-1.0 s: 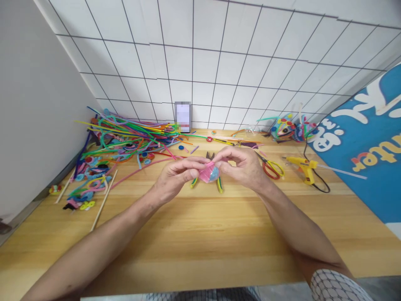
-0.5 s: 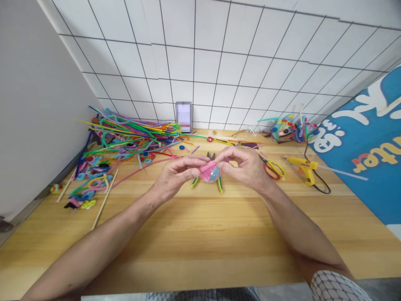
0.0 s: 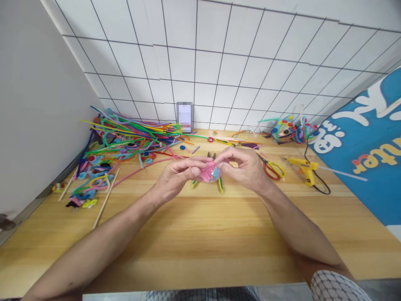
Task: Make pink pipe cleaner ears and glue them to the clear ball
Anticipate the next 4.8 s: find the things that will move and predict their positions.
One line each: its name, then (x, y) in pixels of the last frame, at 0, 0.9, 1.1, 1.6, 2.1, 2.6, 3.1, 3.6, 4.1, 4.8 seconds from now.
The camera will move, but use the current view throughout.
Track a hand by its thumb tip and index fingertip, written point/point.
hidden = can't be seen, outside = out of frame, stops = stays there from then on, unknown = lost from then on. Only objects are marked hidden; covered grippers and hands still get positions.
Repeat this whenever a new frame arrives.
solid pink pipe cleaner ear: (207, 171) (203, 174) (203, 177) (201, 174) (203, 172) (201, 167) (199, 165) (200, 167) stops
long bent pink pipe cleaner: (213, 163) (211, 167) (208, 171) (206, 167) (206, 165) (204, 163) (201, 161) (202, 163) (202, 166) (204, 162)
left hand: (202, 170)/(206, 167) (201, 171)/(206, 164) (207, 180)/(204, 179) (209, 173)/(201, 177) (209, 171)/(203, 177) (205, 169)/(202, 174) (200, 165)/(199, 168) (201, 167)/(200, 170) (201, 168)/(200, 171) (204, 167)/(201, 173)
right hand: (219, 163)/(213, 165) (217, 165)/(209, 170) (212, 171)/(205, 179) (210, 166)/(209, 171) (212, 163)/(211, 170) (207, 163)/(206, 169) (206, 166)/(199, 163) (206, 167)/(198, 165) (207, 168)/(197, 165) (214, 164)/(203, 166)

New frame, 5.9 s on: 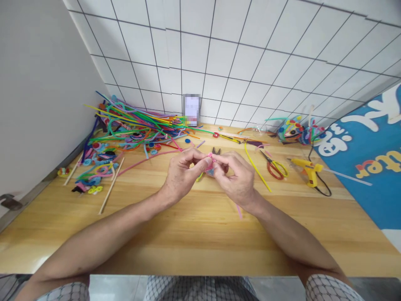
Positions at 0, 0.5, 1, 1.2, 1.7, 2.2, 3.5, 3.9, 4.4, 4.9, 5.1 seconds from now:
long bent pink pipe cleaner: (212, 156) (215, 166) (217, 165) (216, 163) (215, 161) (214, 161) (216, 157) (216, 157) (218, 157) (218, 165) (220, 165)
left hand: (212, 160)/(209, 164) (211, 154)/(207, 157) (215, 156)/(209, 158) (216, 155)/(210, 159) (218, 160)/(208, 159) (216, 154)/(213, 163) (211, 150)/(208, 155) (213, 152)/(210, 157) stops
right hand: (216, 162)/(207, 159) (212, 163)/(209, 153) (210, 162)/(210, 158) (209, 162)/(210, 158) (211, 161)/(210, 161) (211, 161)/(210, 159) (221, 159)/(220, 162) (222, 159)/(221, 162) (222, 158)/(223, 163) (220, 158)/(224, 161) (222, 158)/(226, 161)

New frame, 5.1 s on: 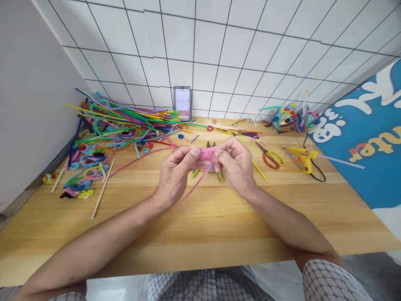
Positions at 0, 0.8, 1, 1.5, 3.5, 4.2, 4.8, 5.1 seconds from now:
solid pink pipe cleaner ear: (206, 155) (205, 151) (206, 150) (204, 147) hidden (199, 158) hidden hidden
long bent pink pipe cleaner: (212, 159) (211, 160) (214, 159) (209, 144) (200, 158) (201, 157) (197, 155) (198, 153)
right hand: (214, 151)/(219, 154) (209, 146)/(208, 149) (209, 146)/(210, 149) (206, 150)/(205, 144) (208, 157)/(193, 158) (209, 159)/(197, 160) (204, 160)/(190, 157) (205, 156)/(201, 158)

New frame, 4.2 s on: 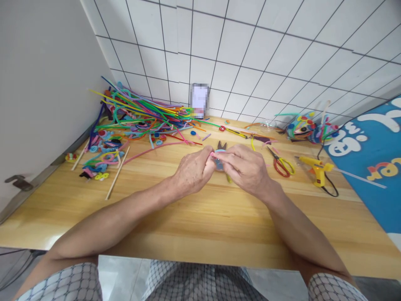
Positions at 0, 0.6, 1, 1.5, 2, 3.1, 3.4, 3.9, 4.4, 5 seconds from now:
solid pink pipe cleaner ear: (212, 156) hidden hidden hidden hidden (210, 154) (211, 156) (212, 158) (227, 149) (227, 149)
long bent pink pipe cleaner: (216, 155) (213, 152) (214, 150) (214, 151) (214, 151) (215, 151) (216, 152) (216, 154) (230, 142) (230, 143)
right hand: (224, 157)/(213, 157) (219, 157)/(207, 153) (221, 154)/(217, 155) (220, 154)/(219, 155) (218, 156)/(218, 158) (222, 155)/(220, 156) (222, 154)/(221, 150) (217, 156)/(216, 155) (230, 149)/(229, 146) (234, 145)/(230, 147)

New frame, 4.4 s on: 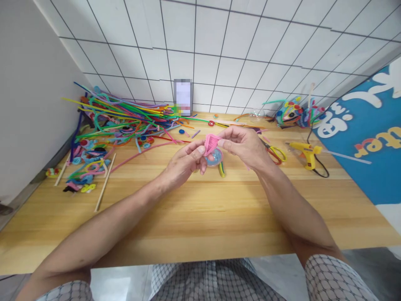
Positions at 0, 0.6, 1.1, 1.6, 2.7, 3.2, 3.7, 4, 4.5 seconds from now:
solid pink pipe cleaner ear: (211, 145) (211, 144) (209, 144) (209, 143) (208, 143) (187, 143) (187, 139) stops
long bent pink pipe cleaner: (214, 137) (215, 138) (213, 137) (210, 137) (211, 136) (207, 147) (206, 145) (200, 138) (203, 140)
left hand: (209, 146)/(210, 150) (213, 152)/(212, 156) (213, 151)/(212, 153) (213, 150)/(210, 152) (207, 150)/(206, 151) (182, 140)/(183, 139) (206, 144)/(198, 153) (203, 140)/(199, 149) (206, 144)/(200, 149)
right hand: (215, 144)/(215, 141) (219, 140)/(216, 142) (218, 142)/(215, 140) (214, 143)/(212, 140) (216, 141)/(216, 140) (217, 144)/(214, 143) (214, 142)/(212, 139) (213, 141)/(213, 138) (208, 143)/(207, 141)

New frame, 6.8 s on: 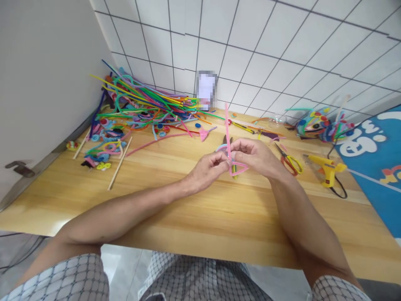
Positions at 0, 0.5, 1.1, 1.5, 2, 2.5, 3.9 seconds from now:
solid pink pipe cleaner ear: (204, 134) (204, 134) (210, 124) (201, 142) (198, 139) (203, 140) (205, 140)
long bent pink pipe cleaner: (230, 156) (194, 131) (189, 135) stops
left hand: (234, 163)/(227, 170) (194, 130)/(192, 136) (189, 139)/(188, 143) (190, 134)/(189, 142) (195, 138)/(192, 147) (197, 140)/(195, 148) (196, 145)/(194, 151)
right hand: (227, 156)/(227, 155) (211, 133)/(209, 131) (210, 123)/(213, 126) (199, 145)/(208, 148) (195, 143)/(203, 148) (199, 142)/(207, 149) (202, 142)/(209, 150)

